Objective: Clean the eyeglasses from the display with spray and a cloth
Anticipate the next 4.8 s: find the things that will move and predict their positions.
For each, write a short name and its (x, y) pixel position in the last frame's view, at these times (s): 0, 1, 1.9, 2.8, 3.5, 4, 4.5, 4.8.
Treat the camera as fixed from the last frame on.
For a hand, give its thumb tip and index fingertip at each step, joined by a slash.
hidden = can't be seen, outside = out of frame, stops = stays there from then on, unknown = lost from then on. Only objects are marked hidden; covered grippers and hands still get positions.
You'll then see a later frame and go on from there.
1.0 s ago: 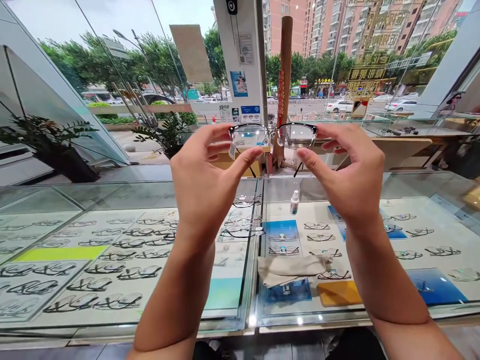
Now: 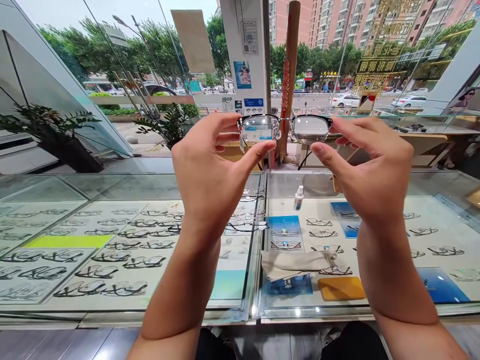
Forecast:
black half-rim eyeglasses: (285, 127) (289, 124) (287, 116) (299, 122) (300, 122) (294, 126) stops
left hand: (281, 141)/(250, 118) (278, 141)/(252, 121) (280, 139)/(239, 102) (283, 153)/(249, 106) (289, 145)/(251, 111) (279, 139)/(247, 115) (279, 143)/(248, 104) (281, 135)/(250, 105)
right hand: (315, 147)/(321, 120) (318, 141)/(329, 111) (321, 142)/(332, 102) (358, 115)/(350, 116) (352, 119)/(342, 119) (347, 119)/(337, 125) (348, 121)/(331, 120) (353, 121)/(330, 118)

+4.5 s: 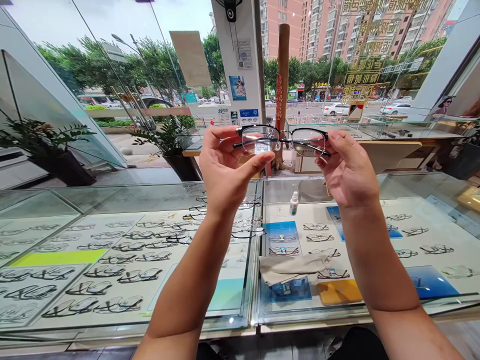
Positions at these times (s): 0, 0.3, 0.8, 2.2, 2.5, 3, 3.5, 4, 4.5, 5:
black half-rim eyeglasses: (285, 139) (283, 139) (293, 140) (240, 210) (239, 211) (239, 214) hidden hidden hidden hidden
black half-rim eyeglasses: hidden hidden hidden hidden hidden hidden (244, 202) (277, 197) (277, 203) (278, 203)
left hand: (270, 156)/(243, 122) (271, 149)/(245, 122) (266, 140)/(277, 151) (193, 164)/(180, 183) (198, 181)/(178, 196) (204, 182)/(187, 197) (197, 196)/(189, 206) (256, 174)/(254, 183) (274, 199)/(270, 198) (279, 207)/(275, 203)
right hand: (329, 135)/(316, 133) (332, 135)/(315, 131) (290, 162)/(290, 154) (247, 213)/(250, 216) (247, 213)/(250, 215) (246, 205)/(248, 208) (249, 199)/(248, 199) (281, 202)/(281, 199) (283, 206)/(277, 206) (281, 205)/(276, 206)

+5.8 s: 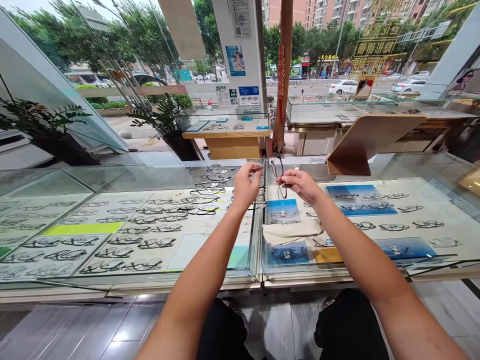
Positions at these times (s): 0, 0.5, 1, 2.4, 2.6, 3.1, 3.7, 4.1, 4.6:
black half-rim eyeglasses: (279, 177) (286, 166) (294, 171) (286, 177) (282, 180) (283, 179) (289, 170) (296, 166) (301, 161)
small white spray bottle: hidden hidden hidden (257, 176) (262, 183) (260, 179) (271, 186) (270, 177) (279, 186)
left hand: (261, 170)/(263, 170) (260, 169)/(261, 160) (284, 180)/(282, 179) (252, 161)/(262, 178) (265, 168)/(266, 180) (267, 171)/(264, 181) (280, 179)/(275, 187) (275, 181)/(273, 179) (281, 193)/(278, 186)
right hand: (280, 178)/(282, 180) (291, 170)/(293, 172) (303, 164)/(301, 165) (285, 174)/(285, 177) (279, 181)/(279, 184) (280, 179)/(281, 183) (287, 171)/(289, 174) (297, 164)/(295, 166) (302, 160)/(300, 162)

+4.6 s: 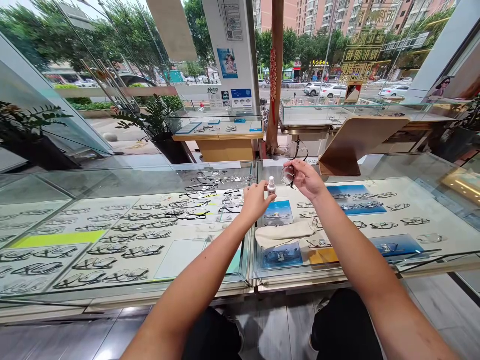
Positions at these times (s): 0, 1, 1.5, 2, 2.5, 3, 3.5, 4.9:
black half-rim eyeglasses: (293, 163) (297, 161) (298, 160) (293, 164) (290, 169) (280, 173) (287, 164) (280, 170)
beige cleaning cloth: (283, 234) (300, 228) (276, 227) (269, 208) (270, 201) (264, 199) (280, 212) (278, 212)
left hand: (273, 195)/(271, 188) (299, 235)/(300, 229) (298, 219)/(294, 216) (280, 185)/(269, 186) (273, 178)/(268, 185) (263, 173)/(257, 181) (274, 185)/(272, 186) (288, 198)/(284, 189)
right hand: (293, 162)/(291, 164) (298, 159)/(296, 161) (299, 157)/(299, 160) (297, 161)/(296, 165) (294, 167)/(291, 170) (282, 172)/(280, 173) (287, 169)/(285, 167) (282, 177)/(281, 175)

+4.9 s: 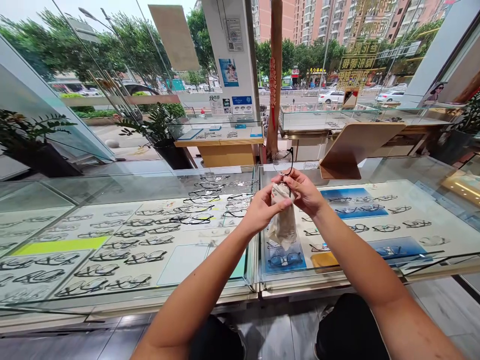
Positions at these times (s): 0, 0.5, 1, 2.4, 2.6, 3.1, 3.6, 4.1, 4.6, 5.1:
black half-rim eyeglasses: (284, 174) (283, 175) (285, 177) (285, 178) (284, 177) (285, 178) (284, 188) (282, 190) (281, 192) (278, 193)
beige cleaning cloth: (282, 215) (284, 218) (285, 219) (283, 218) (284, 216) (281, 217) (269, 206) (272, 206) (271, 211) (267, 215)
left hand: (292, 201)/(288, 192) (284, 191)/(281, 199) (291, 203)/(287, 198) (285, 193)/(279, 202) (281, 189)/(277, 203) (282, 188)/(278, 200) (262, 174)/(266, 187) (281, 194)/(274, 185) (271, 185)/(270, 189) (260, 176)/(261, 192)
right hand: (286, 181)/(284, 179) (281, 185)/(286, 188) (289, 181)/(289, 182) (283, 188)/(283, 187) (283, 186)/(279, 182) (283, 184)/(278, 181) (283, 192)/(286, 194) (281, 194)/(280, 196) (280, 195)/(279, 198) (278, 199)/(279, 201)

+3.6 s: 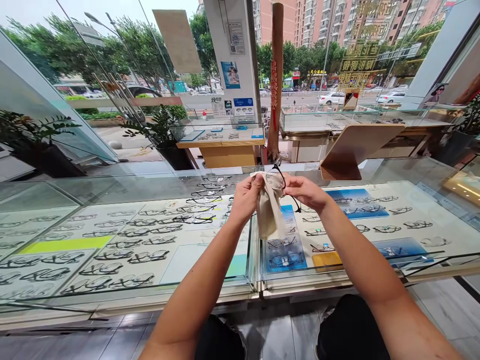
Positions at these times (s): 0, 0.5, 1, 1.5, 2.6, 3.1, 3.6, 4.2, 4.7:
black half-rim eyeglasses: (285, 188) (283, 190) (282, 191) (279, 193) (284, 159) (307, 149) (304, 154) (271, 102) (271, 109)
beige cleaning cloth: (270, 205) (273, 205) (272, 209) (268, 214) (284, 232) stops
left hand: (264, 174)/(268, 187) (282, 193)/(275, 185) (272, 184)/(272, 189) (262, 175)/(262, 192) (276, 188)/(270, 201) (293, 156)/(274, 110) (296, 169)/(287, 118) (264, 126)/(230, 80) (266, 128)/(238, 95)
right hand: (284, 192)/(287, 194) (282, 193)/(281, 196) (281, 195)/(280, 198) (279, 198)/(280, 200) (283, 155)/(287, 164) (306, 144)/(308, 156) (304, 148)/(307, 159) (303, 131)/(315, 97) (299, 127)/(310, 101)

